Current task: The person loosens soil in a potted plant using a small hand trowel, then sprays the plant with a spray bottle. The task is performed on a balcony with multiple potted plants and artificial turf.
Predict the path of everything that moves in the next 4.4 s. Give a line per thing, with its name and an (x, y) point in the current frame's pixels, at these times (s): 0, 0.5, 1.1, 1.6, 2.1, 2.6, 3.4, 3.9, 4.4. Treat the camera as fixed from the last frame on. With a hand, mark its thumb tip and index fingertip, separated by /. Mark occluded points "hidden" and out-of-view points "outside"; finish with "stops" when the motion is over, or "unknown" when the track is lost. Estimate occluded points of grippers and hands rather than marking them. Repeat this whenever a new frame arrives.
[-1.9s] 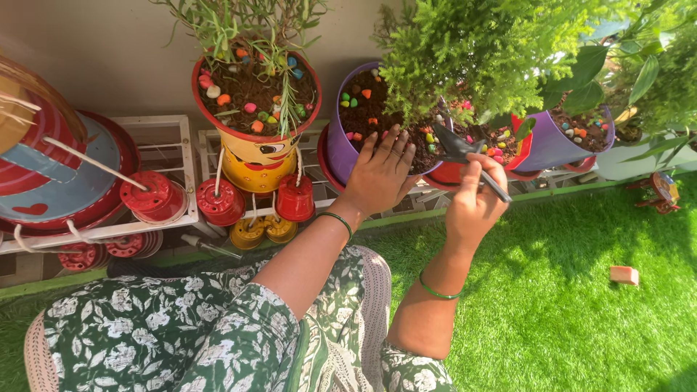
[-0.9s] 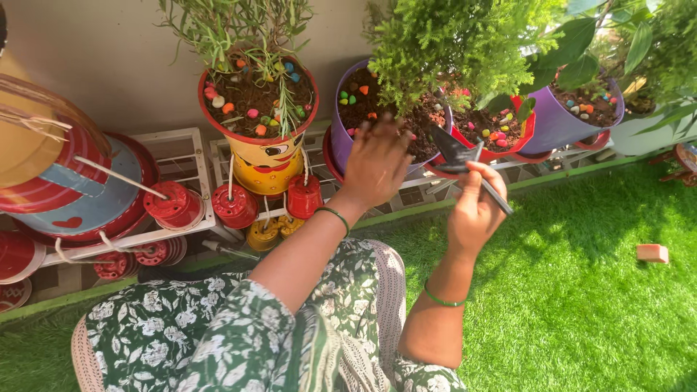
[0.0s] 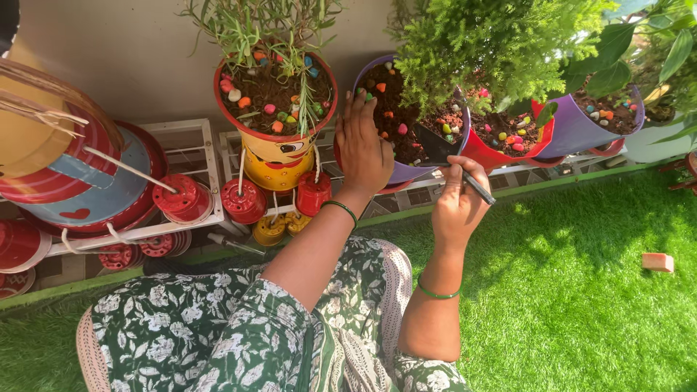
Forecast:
small black hand trowel: (454, 163) (442, 163) (424, 149) (423, 141) (443, 149) (443, 159) (445, 169) (447, 177) (457, 181)
right hand: (457, 162)/(452, 160) (444, 161)/(440, 158) (424, 147)/(422, 141) (427, 139)/(423, 137) (441, 144)/(439, 141) (446, 157)/(441, 154) (446, 171)/(442, 168) (456, 175)/(446, 174) (466, 178)/(456, 176)

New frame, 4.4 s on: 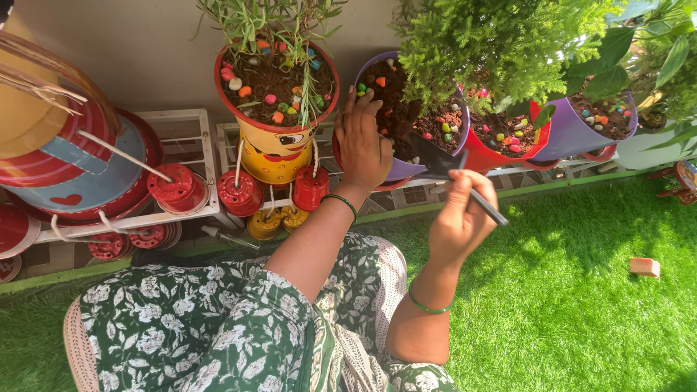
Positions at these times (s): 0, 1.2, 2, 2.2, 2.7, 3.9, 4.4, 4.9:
small black hand trowel: (457, 177) (491, 181) (494, 187) (484, 176) (477, 183) (454, 177) (459, 183) (459, 176)
left hand: (379, 136)/(378, 102) (397, 154)/(399, 115) (397, 154)/(399, 117) (396, 153)/(399, 117) (403, 162)/(408, 125) (413, 152)/(412, 116) (420, 176)/(412, 130) (415, 180)/(403, 126)
right hand: (467, 175)/(457, 172) (509, 172)/(491, 175) (506, 178)/(489, 181) (493, 164)/(482, 168) (483, 179)/(473, 178) (449, 177)/(456, 177) (453, 187)/(461, 181) (456, 177)/(463, 173)

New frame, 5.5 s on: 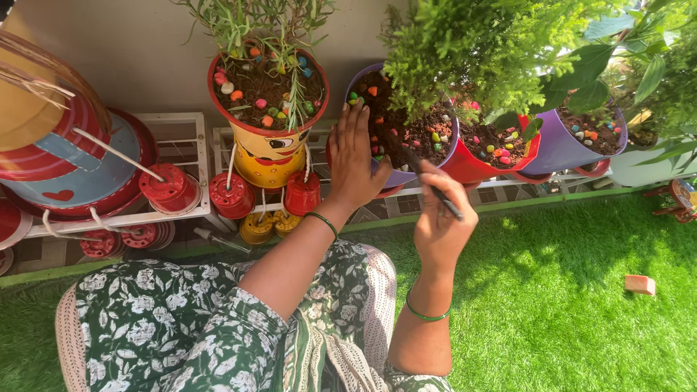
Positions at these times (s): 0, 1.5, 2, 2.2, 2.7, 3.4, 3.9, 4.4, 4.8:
small black hand trowel: (425, 176) (420, 167) (410, 146) (406, 140) (406, 155) (443, 177) (462, 195) (454, 189) (450, 181)
left hand: (386, 158)/(363, 108) (386, 157)/(383, 121) (386, 155)/(383, 122) (385, 156)/(382, 122) (385, 155)/(382, 123) (385, 157)/(381, 119) (400, 162)/(403, 119) stops
right hand: (426, 184)/(424, 177) (422, 173)/(420, 171) (408, 155)/(402, 146) (405, 150)/(398, 139) (405, 160)/(404, 157) (444, 183)/(451, 177) (463, 196)/(479, 187) (457, 191)/(466, 182) (455, 186)/(467, 176)

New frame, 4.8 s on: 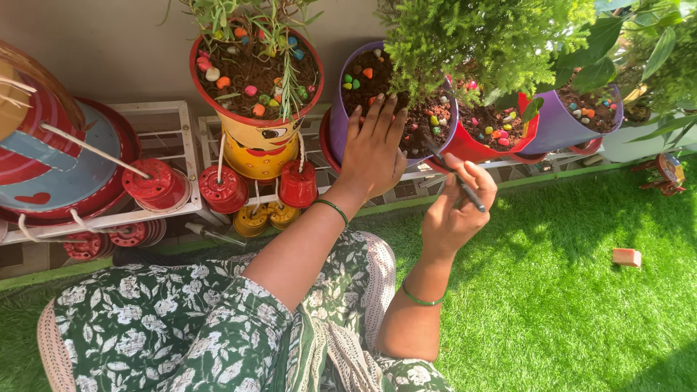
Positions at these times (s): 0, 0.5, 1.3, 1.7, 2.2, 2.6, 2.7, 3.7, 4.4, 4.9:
small black hand trowel: (450, 169) (439, 173) (435, 165) (462, 170) (456, 151) (447, 132) (448, 133) (471, 169) (432, 153) (427, 141)
left hand: (397, 150)/(400, 109) (397, 152)/(400, 117) (398, 153)/(399, 120) (397, 153)/(398, 121) (397, 152)/(398, 123) (399, 154)/(399, 121) (399, 154)/(399, 122) (390, 150)/(379, 101) (392, 152)/(360, 105) (392, 149)/(359, 104)
right hand: (455, 174)/(468, 163) (439, 178)/(443, 178) (433, 167)/(429, 166) (460, 177)/(458, 168) (458, 157)/(452, 151) (450, 139)/(446, 134) (451, 139)/(447, 133) (484, 178)/(489, 171) (437, 157)/(448, 148) (439, 146)/(445, 140)

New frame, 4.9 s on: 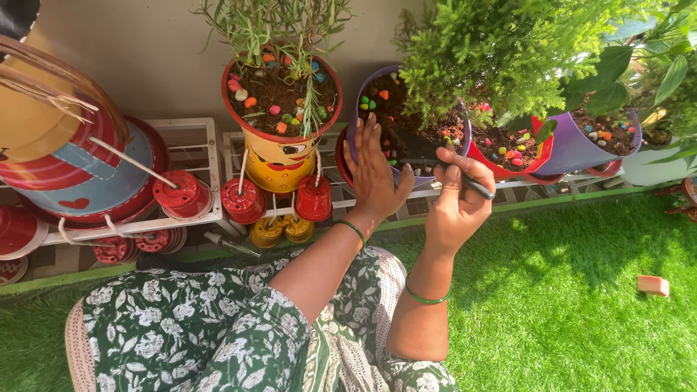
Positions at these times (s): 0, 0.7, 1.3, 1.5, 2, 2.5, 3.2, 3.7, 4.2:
small black hand trowel: (442, 162) (419, 143) (432, 152) (432, 150) (449, 168) (467, 182) (478, 182) (498, 183) (487, 166)
left hand: (407, 168)/(377, 126) (408, 165)/(386, 129) (406, 169)/(389, 130) (407, 169)/(390, 131) (408, 169)/(391, 132) (408, 169)/(391, 133) (428, 163)/(404, 111) (427, 164)/(409, 113) (436, 180)/(411, 113)
right hand: (454, 167)/(460, 161) (426, 141)/(426, 135) (437, 152)/(434, 146) (435, 152)/(436, 146) (452, 165)/(450, 159) (475, 183)/(476, 173) (488, 186)/(489, 180) (512, 181)/(522, 176) (484, 163)/(494, 156)

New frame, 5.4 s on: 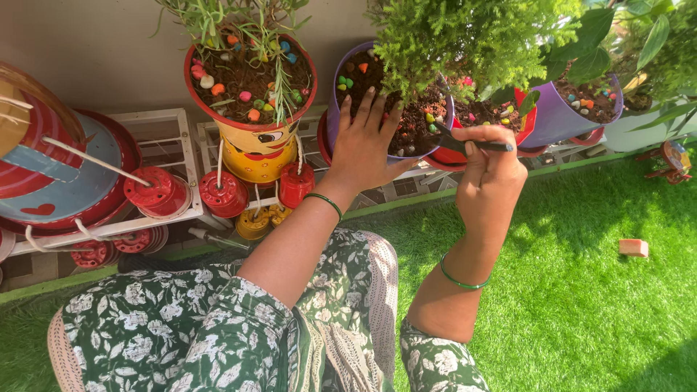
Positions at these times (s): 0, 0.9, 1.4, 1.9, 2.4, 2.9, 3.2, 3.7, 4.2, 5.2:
small black hand trowel: (466, 144) (456, 151) (458, 164) (435, 149) (432, 133) (425, 123) (420, 121) (431, 129) (434, 146) (439, 160)
left hand: (416, 161)/(395, 103) (415, 159)/(389, 106) (414, 158)/(387, 106) (412, 157)/(385, 104) (413, 155)/(384, 108) (404, 160)/(385, 108) (400, 156)/(386, 107) (411, 158)/(385, 110) (411, 154)/(385, 102) (394, 146)/(380, 97)
right hand: (472, 140)/(471, 131) (462, 158)/(464, 153) (465, 172)/(471, 170) (438, 153)/(442, 150) (431, 131)/(429, 128) (416, 120)/(414, 112) (407, 114)/(407, 112) (429, 129)/(425, 123) (432, 147)/(429, 143) (446, 165)/(447, 160)

